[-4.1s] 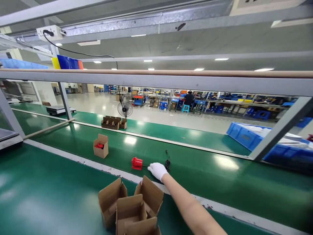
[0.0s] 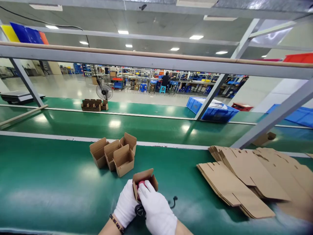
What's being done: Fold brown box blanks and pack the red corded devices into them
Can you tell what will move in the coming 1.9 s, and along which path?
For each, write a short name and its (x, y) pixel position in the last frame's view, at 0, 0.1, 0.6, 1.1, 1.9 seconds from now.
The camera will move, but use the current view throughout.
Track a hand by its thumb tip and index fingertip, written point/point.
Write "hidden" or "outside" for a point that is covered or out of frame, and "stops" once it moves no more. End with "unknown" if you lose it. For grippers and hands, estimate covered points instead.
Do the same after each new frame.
red corded device: (141, 187) (141, 189) (142, 188) (146, 195) (148, 192)
small brown cardboard box: (145, 182) (145, 183) (144, 184) (150, 191) (147, 189)
left hand: (142, 190)/(140, 186) (141, 190)/(140, 187) (143, 200)/(137, 187) unknown
right hand: (145, 211)/(137, 189) (144, 210)/(137, 189) (155, 205)/(149, 196) (150, 224)/(134, 205) (151, 182)/(150, 184)

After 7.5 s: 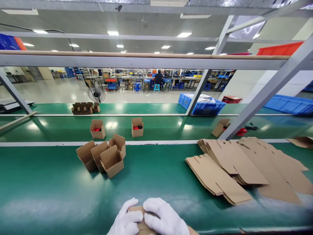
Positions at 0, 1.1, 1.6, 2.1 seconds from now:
brown cardboard box blank: (141, 220) (138, 206) (141, 191) (143, 190)
right hand: (142, 232)/(145, 222) (145, 208)/(141, 178) (153, 199)/(143, 190) (140, 218)/(141, 217)

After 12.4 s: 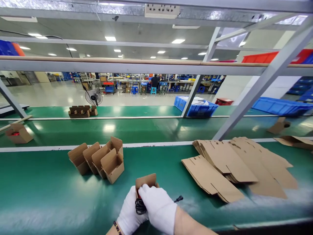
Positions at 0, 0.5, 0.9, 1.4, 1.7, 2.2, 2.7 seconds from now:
red corded device: (140, 195) (141, 196) (143, 195) (145, 202) (147, 202) (149, 197) (145, 194)
small brown cardboard box: (146, 186) (146, 189) (145, 189) (149, 197) (149, 197) (150, 192) (146, 190)
left hand: (151, 203)/(145, 192) (143, 198)/(140, 196) (144, 204)/(137, 189) (141, 211)/(143, 211) (144, 220)/(144, 224) (157, 206)/(146, 189) (146, 199)/(141, 190)
right hand: (152, 210)/(142, 196) (142, 211)/(136, 197) (152, 214)/(151, 208) (144, 229)/(134, 229) (150, 229)/(135, 214) (163, 200)/(156, 185) (144, 199)/(144, 182)

